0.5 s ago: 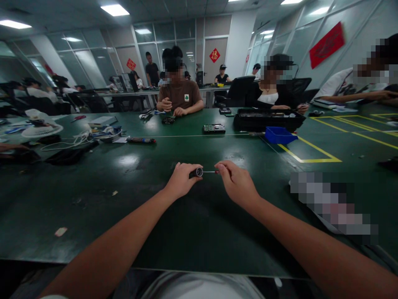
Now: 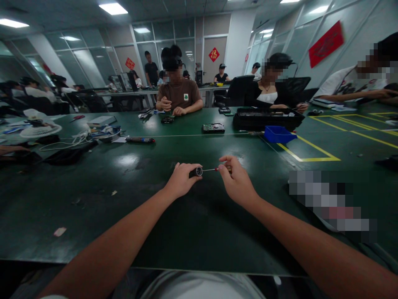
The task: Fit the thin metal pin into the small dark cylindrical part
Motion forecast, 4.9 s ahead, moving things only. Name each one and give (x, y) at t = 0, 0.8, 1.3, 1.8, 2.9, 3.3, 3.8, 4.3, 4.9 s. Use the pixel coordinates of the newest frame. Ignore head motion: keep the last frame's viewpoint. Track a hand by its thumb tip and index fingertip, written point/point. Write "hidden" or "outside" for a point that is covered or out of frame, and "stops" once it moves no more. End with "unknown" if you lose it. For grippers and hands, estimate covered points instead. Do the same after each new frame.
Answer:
small dark cylinder with silver rim: (195, 172) (196, 171) (195, 170) (195, 173) (194, 171) (196, 173) (193, 164) (208, 177) (197, 168)
thin metal pin tool with red handle: (216, 169) (216, 166) (216, 165) (215, 170) (219, 166) (219, 167) (222, 164) (227, 158) (227, 159)
small round metal end cap: (198, 172) (199, 171) (199, 169) (198, 172) (198, 170) (201, 173) (214, 180) (211, 178) hidden
left hand: (201, 177)/(203, 168) (200, 176)/(202, 166) (201, 175)/(202, 165) (200, 177)/(202, 168) (198, 175)/(200, 167) (199, 178)/(201, 169) (198, 167)/(197, 158) (215, 181)/(213, 176) (205, 170)/(206, 167)
right hand: (220, 165)/(218, 160) (222, 158)/(220, 163) (221, 158)/(220, 166) (220, 162)/(216, 171) (228, 155)/(226, 160) (225, 158)/(223, 163) (229, 156)/(226, 160) (235, 152)/(232, 155) (235, 153)/(230, 156)

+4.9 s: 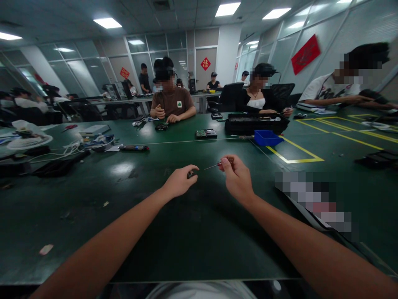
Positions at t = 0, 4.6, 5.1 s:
thin metal pin tool with red handle: (217, 164) (212, 171) (212, 170)
right hand: (223, 159)/(220, 161) (216, 163)/(214, 168) (215, 163)/(214, 168)

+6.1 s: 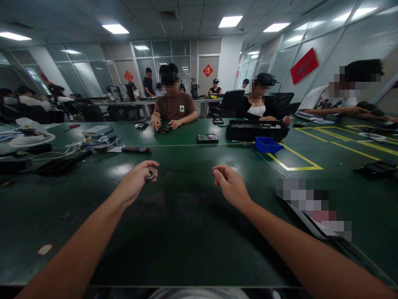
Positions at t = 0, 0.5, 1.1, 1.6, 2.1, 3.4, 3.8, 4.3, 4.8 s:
small dark cylinder with silver rim: (149, 174) (191, 183) stops
left hand: (152, 175)/(158, 167) (192, 188)/(197, 179) (194, 186)/(198, 176) (192, 185)/(196, 175) (194, 187)/(197, 176) stops
right hand: (214, 171)/(212, 172) (219, 168)/(215, 170) (215, 170)/(214, 173) (212, 176)/(209, 176) (212, 175)/(207, 174) (220, 165)/(218, 172) (218, 167)/(216, 171) (212, 175)/(211, 175) (216, 173)/(210, 175)

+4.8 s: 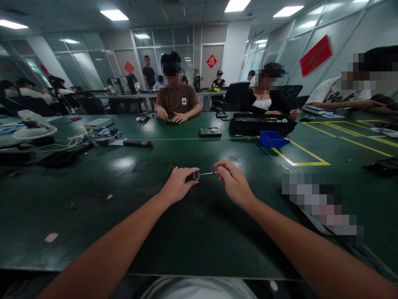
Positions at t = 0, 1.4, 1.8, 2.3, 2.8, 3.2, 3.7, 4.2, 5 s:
small round metal end cap: (197, 175) (200, 176) (199, 177) (197, 175) (200, 179) (201, 177) (198, 177) (196, 176) (225, 190)
right hand: (219, 166)/(213, 169) (219, 162)/(220, 171) (220, 165)/(216, 170) (220, 165)/(215, 167) (224, 159)/(222, 166) (221, 161)/(220, 165) (217, 167)/(214, 172) (217, 167)/(212, 169) (226, 158)/(225, 164)

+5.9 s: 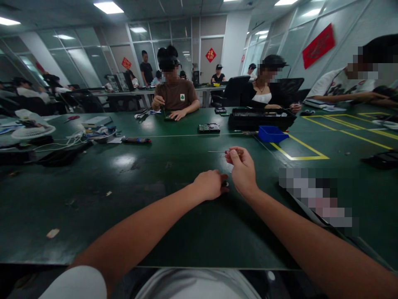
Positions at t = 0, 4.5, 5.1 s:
small dark cylinder with silver rim: (221, 179) hidden (166, 158)
thin metal pin tool with red handle: (224, 152) (213, 164) (210, 174)
right hand: (232, 150)/(229, 150) (218, 157)/(216, 161) (210, 162)/(215, 170)

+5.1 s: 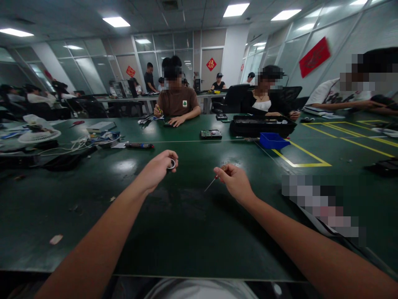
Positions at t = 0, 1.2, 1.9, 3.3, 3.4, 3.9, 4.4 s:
small dark cylinder with silver rim: (171, 164) (192, 176) (191, 177) (195, 180) stops
thin metal pin tool with red handle: (214, 180) (213, 171) (211, 173) (216, 172) stops
left hand: (173, 166)/(178, 160) (195, 180)/(199, 170) (195, 182)/(198, 172) (200, 185)/(202, 175) stops
right hand: (214, 168)/(219, 176) (219, 166)/(216, 169) (214, 172)/(215, 174) (222, 163)/(221, 168) (220, 164)/(220, 168) (218, 166)/(218, 169) (217, 166)/(217, 172)

